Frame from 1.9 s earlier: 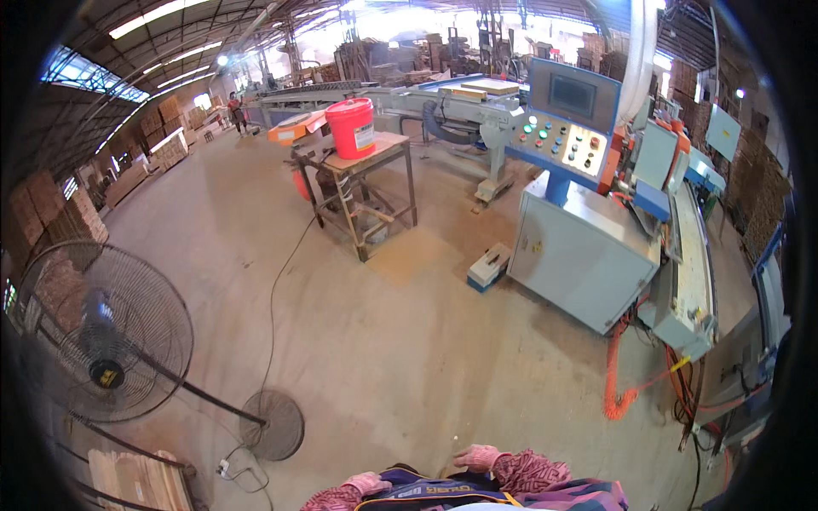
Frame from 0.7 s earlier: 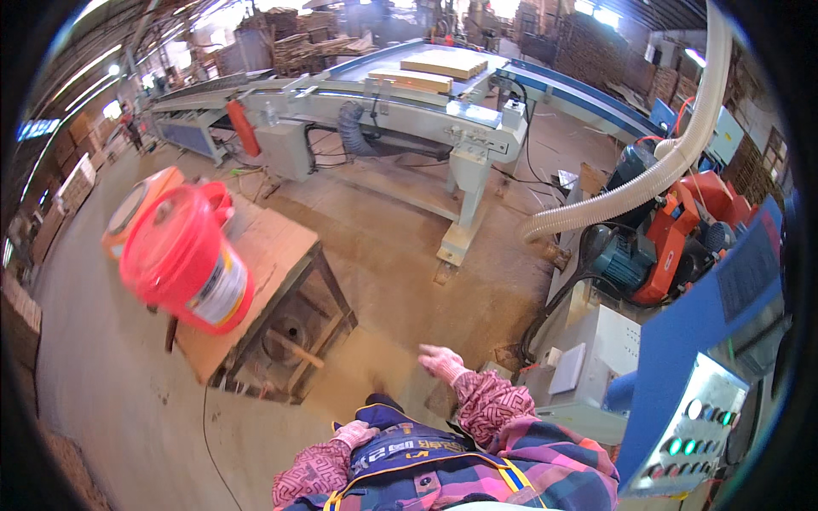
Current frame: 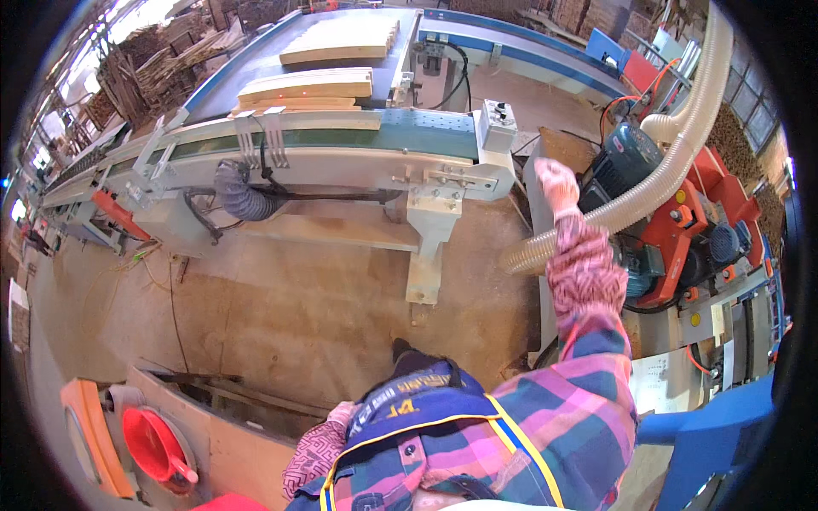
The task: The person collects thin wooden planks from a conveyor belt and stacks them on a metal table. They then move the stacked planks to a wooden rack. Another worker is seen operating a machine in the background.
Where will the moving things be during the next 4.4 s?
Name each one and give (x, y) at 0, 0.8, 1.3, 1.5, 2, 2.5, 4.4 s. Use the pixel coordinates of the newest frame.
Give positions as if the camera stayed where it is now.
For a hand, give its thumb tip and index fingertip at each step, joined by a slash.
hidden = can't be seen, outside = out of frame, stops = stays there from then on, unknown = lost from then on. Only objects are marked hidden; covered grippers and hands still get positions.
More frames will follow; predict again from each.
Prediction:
loose thin wooden planks: (297, 105) (297, 105) (297, 105) (292, 141) (303, 135) (316, 132) hidden
left hand: (369, 409)/(365, 408) (278, 289)/(273, 296) (239, 139)/(236, 135) (265, 147)/(266, 136) (269, 138)/(273, 127) (300, 131)/(309, 108) (208, 215)/(204, 205)
right hand: (538, 171)/(540, 172) (536, 157)/(535, 152) (575, 169)/(577, 164) (537, 158)/(542, 159) (547, 160)/(555, 165) (529, 145)/(538, 150) (256, 131)/(260, 131)

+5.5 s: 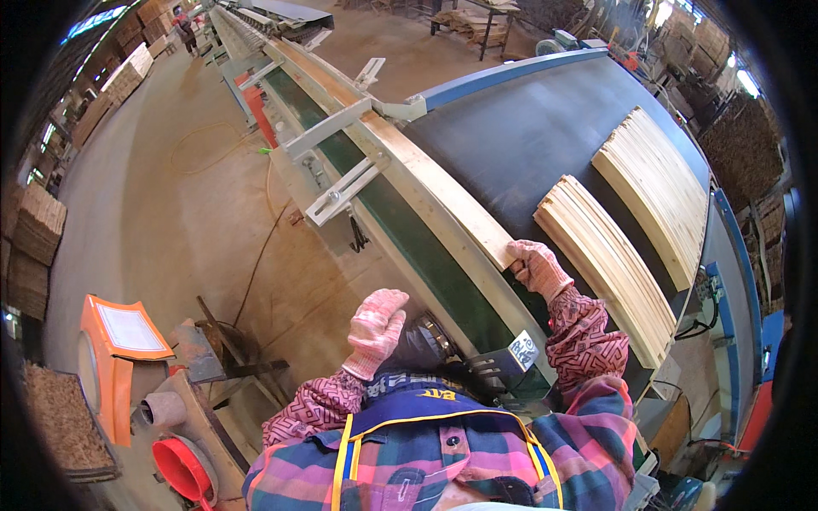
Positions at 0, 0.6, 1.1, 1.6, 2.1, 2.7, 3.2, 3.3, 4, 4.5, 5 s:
left hand: (400, 315)/(404, 299) (417, 315)/(421, 299) (402, 315)/(404, 299) (433, 309)/(445, 298) (506, 390)/(527, 372) (572, 490)/(590, 489) (547, 472)/(566, 473) (543, 475)/(563, 476) (540, 476)/(558, 474) stops
right hand: (511, 245)/(510, 250) (500, 249)/(505, 246) (518, 243)/(524, 234) (568, 243)/(585, 220) (663, 498)/(661, 499) (638, 503)/(643, 494) (648, 486)/(650, 486) (652, 477)/(657, 480) (650, 475)/(651, 483) (647, 485)/(645, 484) (652, 480)/(649, 483)

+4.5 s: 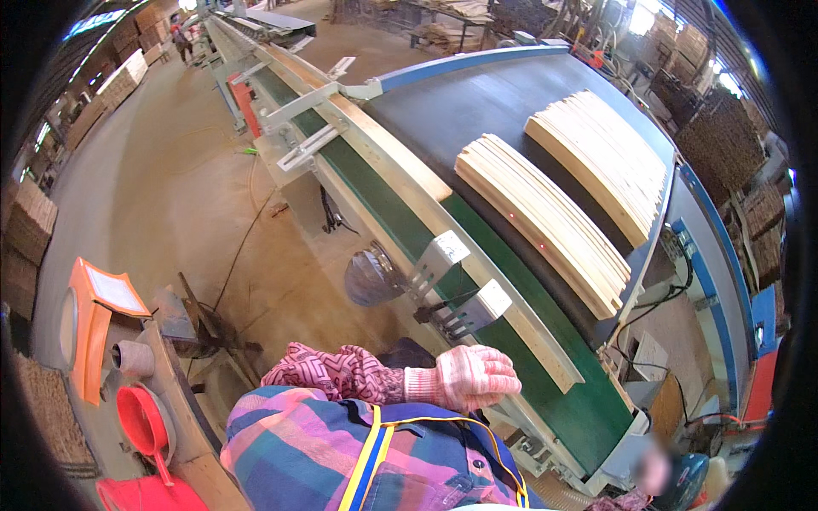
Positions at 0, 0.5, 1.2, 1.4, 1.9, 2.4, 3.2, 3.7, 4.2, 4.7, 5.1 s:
bundle of thin wooden planks: (547, 220) (547, 220) (547, 220) (547, 220) (547, 220) (547, 220) (547, 220) (542, 217) (561, 209) (578, 194) (579, 193)
left hand: (497, 397)/(515, 388) (504, 401)/(521, 393) (508, 419)/(525, 410) (506, 427)/(523, 415) (452, 437)/(455, 436) (441, 428)/(453, 428) (344, 386)/(350, 369) (466, 196)/(488, 171) (506, 176)/(534, 157) (528, 167)/(549, 144) (396, 159)/(398, 129)
right hand: (648, 453)/(646, 453) (654, 449)/(650, 453) (657, 409)/(663, 400) (529, 414)/(519, 396) (440, 411)/(429, 404) (420, 407)/(414, 399) (430, 280)/(427, 266) (549, 262)/(563, 221) (568, 246)/(582, 207) (582, 224)/(601, 192) (521, 206)/(523, 167)

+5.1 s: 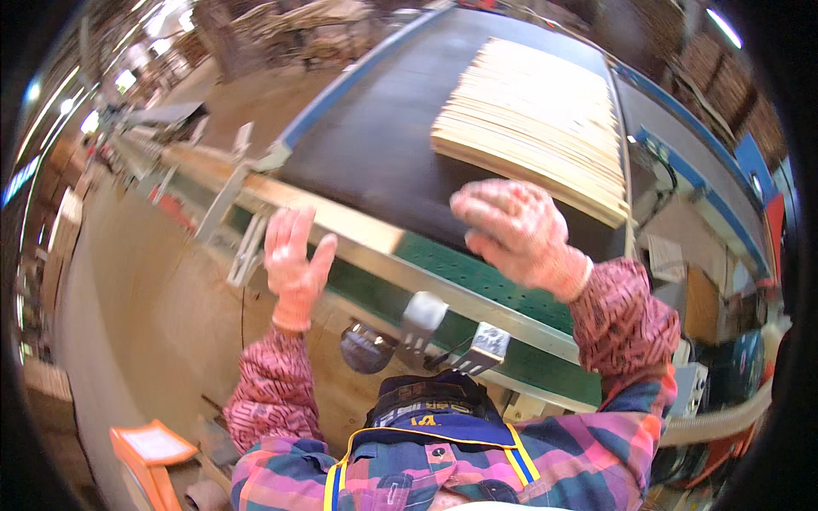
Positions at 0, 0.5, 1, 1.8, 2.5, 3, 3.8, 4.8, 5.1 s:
left hand: (333, 245)/(318, 215) (367, 415)/(360, 402) (374, 444)/(374, 443) (380, 448)/(378, 445) (382, 450)/(380, 456) (384, 454)/(381, 458) (395, 461)/(391, 468) (384, 463)/(381, 466) (366, 461)/(365, 464)
right hand: (482, 245)/(467, 207) (343, 431)/(336, 421) (397, 423)/(399, 411) (461, 409)/(461, 403) (441, 413)/(442, 406) (451, 412)/(448, 406) (451, 409)/(450, 403) (442, 406)/(443, 401) (413, 416)/(414, 413)

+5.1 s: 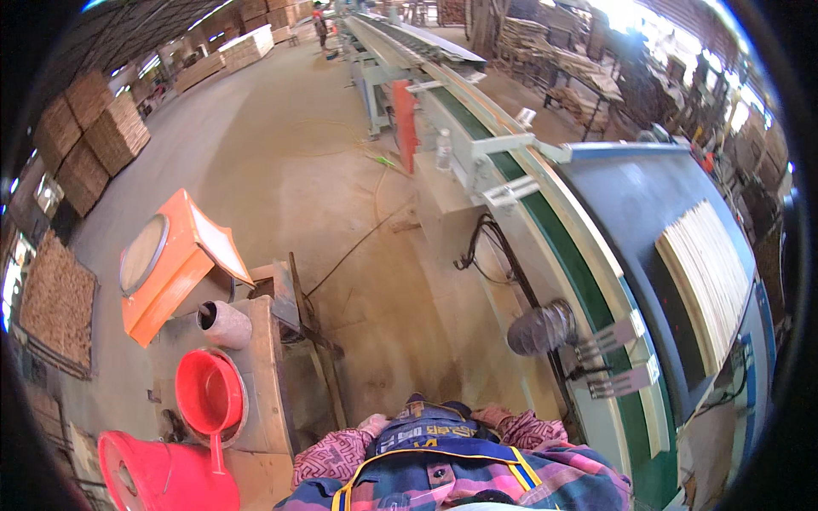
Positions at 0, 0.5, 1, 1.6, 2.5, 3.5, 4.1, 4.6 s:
left hand: (396, 422)/(385, 424) (359, 417)/(362, 417) (373, 404)/(376, 404) (389, 292)/(386, 300) (332, 232)/(337, 236) (299, 146)/(300, 153) (287, 123)/(287, 128) (290, 103)/(291, 107)
right hand: (473, 417)/(471, 416) (425, 386)/(420, 384) (418, 347)/(420, 349) (451, 298)/(451, 301) (351, 196)/(353, 200) (323, 130)/(328, 136) (319, 110)/(319, 114) (312, 87)/(312, 89)

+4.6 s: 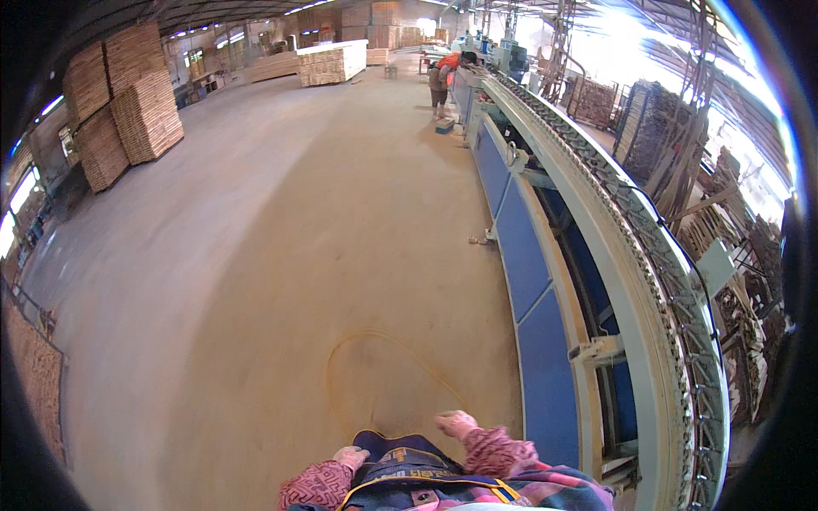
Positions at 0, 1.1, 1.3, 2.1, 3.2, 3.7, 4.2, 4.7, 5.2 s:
left hand: (366, 454)/(364, 454) (377, 266)/(378, 271) (400, 210)/(399, 216) (393, 166)/(392, 172) (422, 131)/(419, 136) (420, 127)/(420, 130) (427, 119)/(425, 122) (433, 106)/(432, 110) (426, 104)/(425, 107)
right hand: (439, 429)/(435, 423) (447, 232)/(448, 236) (448, 195)/(449, 200) (434, 170)/(432, 171) (459, 146)/(459, 148) (444, 117)/(444, 121) (453, 102)/(454, 106) (468, 89)/(470, 89) (490, 88)/(495, 88)

